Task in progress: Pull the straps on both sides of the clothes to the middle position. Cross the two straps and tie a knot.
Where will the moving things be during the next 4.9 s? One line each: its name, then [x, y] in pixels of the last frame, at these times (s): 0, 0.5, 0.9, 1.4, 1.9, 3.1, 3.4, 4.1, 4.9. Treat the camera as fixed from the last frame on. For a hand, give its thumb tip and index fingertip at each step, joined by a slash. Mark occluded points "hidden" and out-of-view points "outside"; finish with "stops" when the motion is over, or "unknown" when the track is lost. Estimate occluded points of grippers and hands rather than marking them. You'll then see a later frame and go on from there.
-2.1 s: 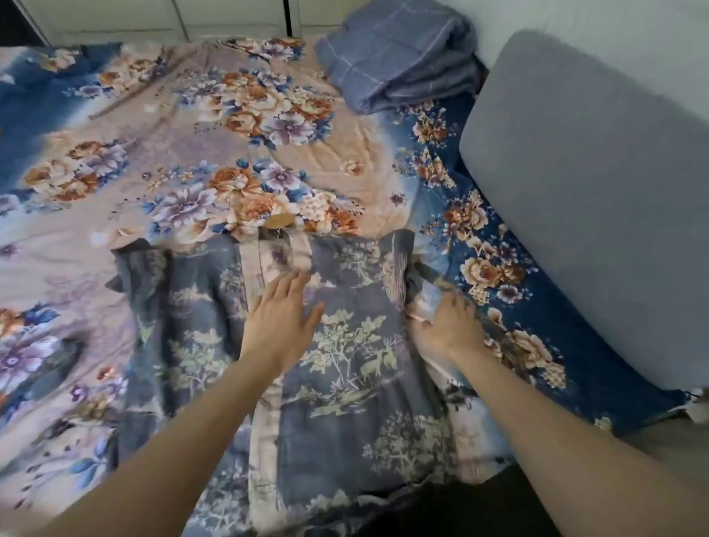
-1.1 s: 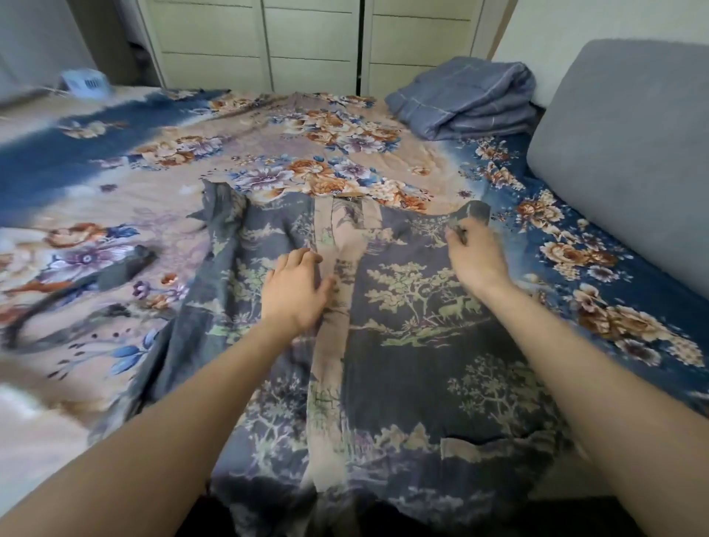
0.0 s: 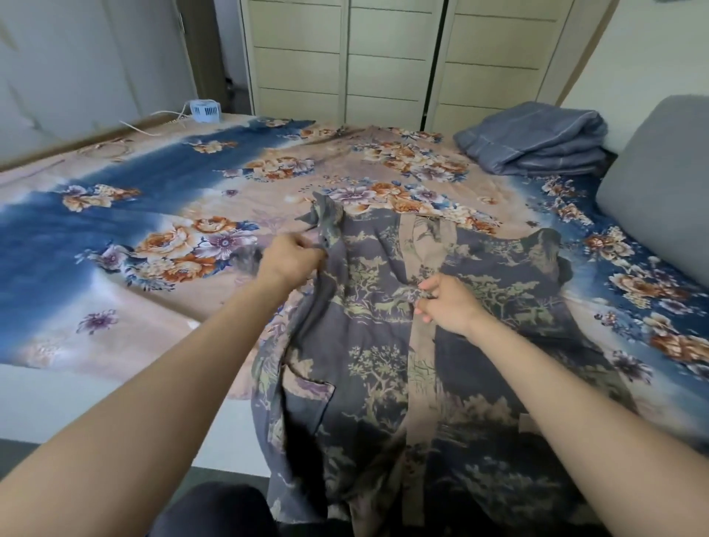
grey patterned fabric belt: [332, 271] [430, 314] [429, 302] [428, 320] [432, 312] [428, 314] [431, 318] [436, 313] [443, 306]
left hand: [318, 259]/[317, 265] [452, 249]/[441, 268] [440, 269]/[446, 278] [418, 324]/[422, 282] [354, 248]/[356, 251] [325, 287]/[325, 286] [372, 303]/[362, 274] [414, 308]/[419, 303] [430, 287]/[430, 299]
right hand: [417, 302]/[421, 287] [418, 346]/[421, 311] [424, 312]/[415, 311] [442, 313]/[429, 312] [467, 309]/[462, 318] [540, 287]/[541, 280] [512, 294]/[515, 307] [475, 304]/[484, 320] [444, 319]/[440, 322]

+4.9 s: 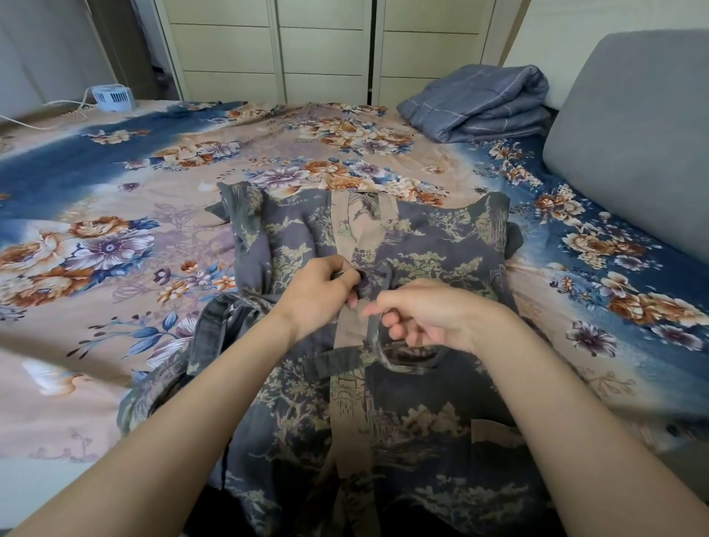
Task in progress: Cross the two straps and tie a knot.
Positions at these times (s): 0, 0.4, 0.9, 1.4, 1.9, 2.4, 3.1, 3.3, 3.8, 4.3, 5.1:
grey patterned fabric belt: [368, 297] [364, 290] [370, 296] [368, 296] [372, 280] [348, 283] [348, 288] [348, 288] [351, 296] [347, 320] [352, 315]
left hand: [351, 274]/[353, 289] [359, 267]/[372, 295] [355, 314]/[360, 299] [357, 259]/[370, 286] [350, 235]/[361, 235] [268, 250]/[280, 243] [232, 243]/[244, 232] [234, 242]/[246, 231] [259, 239]/[271, 236] [210, 271]/[227, 269] [204, 304]/[164, 281]
right hand: [368, 315]/[366, 318] [377, 267]/[374, 268] [385, 295]/[370, 268] [377, 293]/[367, 269] [383, 292]/[374, 295] [445, 252]/[466, 273] [498, 256]/[502, 270] [497, 245]/[501, 264] [477, 240]/[477, 253] [501, 286]/[506, 294] [495, 275]/[513, 287]

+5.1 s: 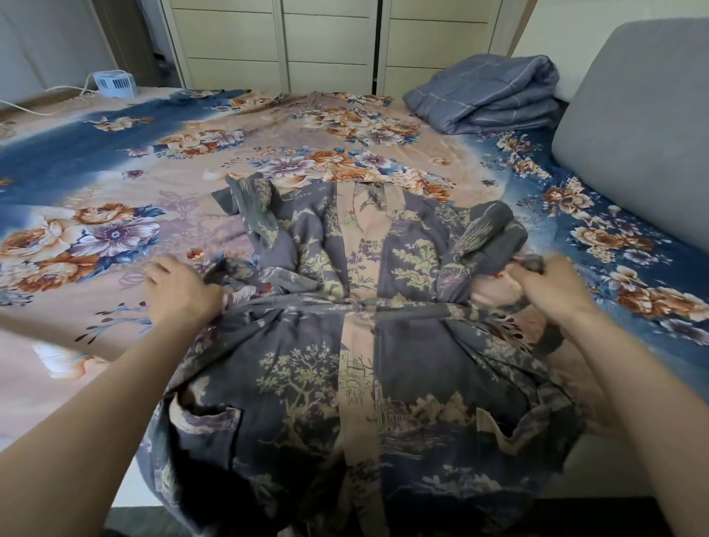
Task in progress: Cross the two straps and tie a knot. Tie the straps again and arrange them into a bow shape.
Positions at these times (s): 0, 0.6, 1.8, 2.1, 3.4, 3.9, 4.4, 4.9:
grey patterned fabric belt: [360, 304] [352, 316] [361, 297] [359, 296] [363, 306] [360, 299] [360, 307] [365, 275]
left hand: [211, 292]/[171, 268] [319, 310]/[304, 308] [290, 290]/[285, 287] [315, 270]/[298, 286] [306, 242]/[326, 243] [334, 250]/[354, 217] [292, 273]/[319, 260] [380, 233]/[402, 224]
right hand: [505, 267]/[522, 278] [372, 337]/[381, 330] [440, 287]/[445, 288] [408, 284]/[438, 309] [413, 278]/[407, 290] [395, 251]/[385, 255] [421, 261]/[410, 271] [358, 284]/[364, 293]

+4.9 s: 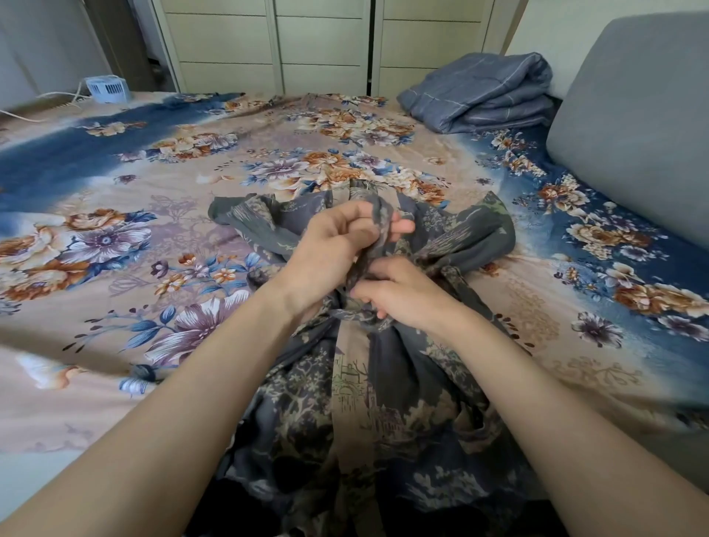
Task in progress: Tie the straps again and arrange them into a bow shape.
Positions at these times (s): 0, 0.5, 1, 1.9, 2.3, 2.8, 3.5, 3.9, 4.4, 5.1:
grey patterned fabric belt: [357, 277] [368, 295] [364, 288] [372, 289] [381, 290] [381, 291] [369, 299] [377, 293] [368, 294] [359, 299]
left hand: [371, 234]/[393, 224] [366, 310]/[372, 287] [308, 274]/[293, 274] [382, 305]/[384, 262] [389, 285]/[403, 271] [383, 282]/[373, 268] [371, 276]/[365, 274] [362, 287]/[350, 310] [361, 284]/[324, 261] [339, 289]/[313, 257]
right hand: [350, 286]/[356, 295] [366, 265]/[364, 296] [383, 258]/[383, 284] [378, 256]/[369, 278] [396, 265]/[383, 282] [393, 297]/[392, 278] [384, 282]/[390, 305] [402, 258]/[415, 274] [414, 256]/[422, 274] [445, 267]/[441, 286]

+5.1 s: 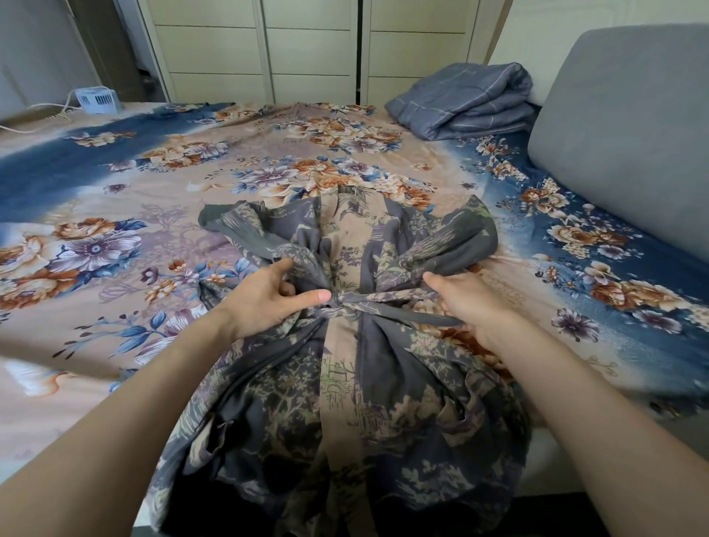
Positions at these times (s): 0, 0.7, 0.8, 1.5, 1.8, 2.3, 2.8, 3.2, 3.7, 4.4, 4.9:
left hand: [326, 291]/[301, 260] [310, 296]/[282, 269] [308, 287]/[275, 253] [308, 298]/[265, 289] [307, 298]/[273, 288] [304, 294]/[273, 275] [310, 271]/[298, 292] [315, 289]/[287, 309] [305, 297]/[265, 312] [247, 242]/[245, 243] [336, 247]/[346, 239]
right hand: [427, 268]/[424, 286] [421, 253]/[431, 279] [427, 244]/[438, 262] [435, 289]/[440, 291] [436, 277]/[436, 285] [437, 282]/[453, 303] [440, 251]/[436, 265] [445, 246]/[440, 253] [448, 267]/[451, 277] [485, 255]/[466, 280] [458, 218]/[406, 257]

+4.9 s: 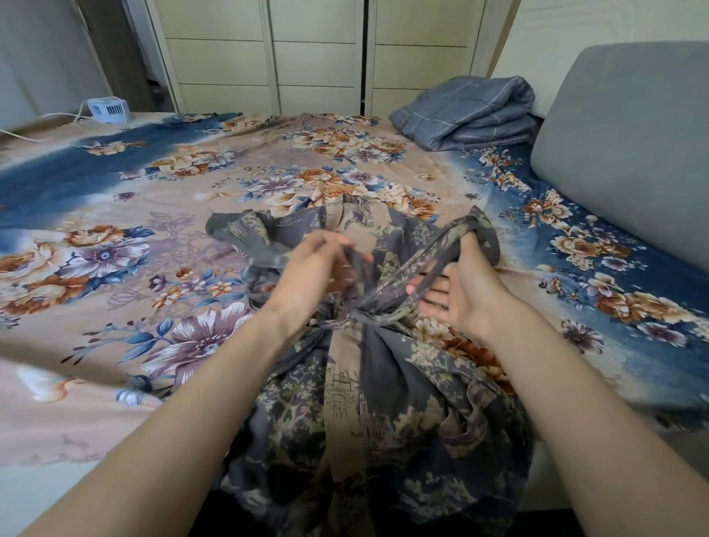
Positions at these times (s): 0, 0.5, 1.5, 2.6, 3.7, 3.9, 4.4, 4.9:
grey patterned fabric belt: [359, 306] [366, 291] [344, 274] [357, 290] [359, 303] [355, 298] [365, 298] [364, 294]
left hand: [342, 257]/[351, 249] [387, 283]/[359, 301] [312, 208]/[336, 192] [352, 302]/[365, 270] [365, 293]/[364, 287] [355, 281]/[356, 279] [349, 298]/[352, 276] [345, 296]/[344, 287]
right hand: [462, 230]/[410, 267] [464, 222]/[431, 244] [349, 267]/[345, 282] [359, 265]/[373, 287] [371, 298]/[371, 276] [359, 297]/[367, 290] [376, 292]/[375, 307] [381, 286]/[384, 287]

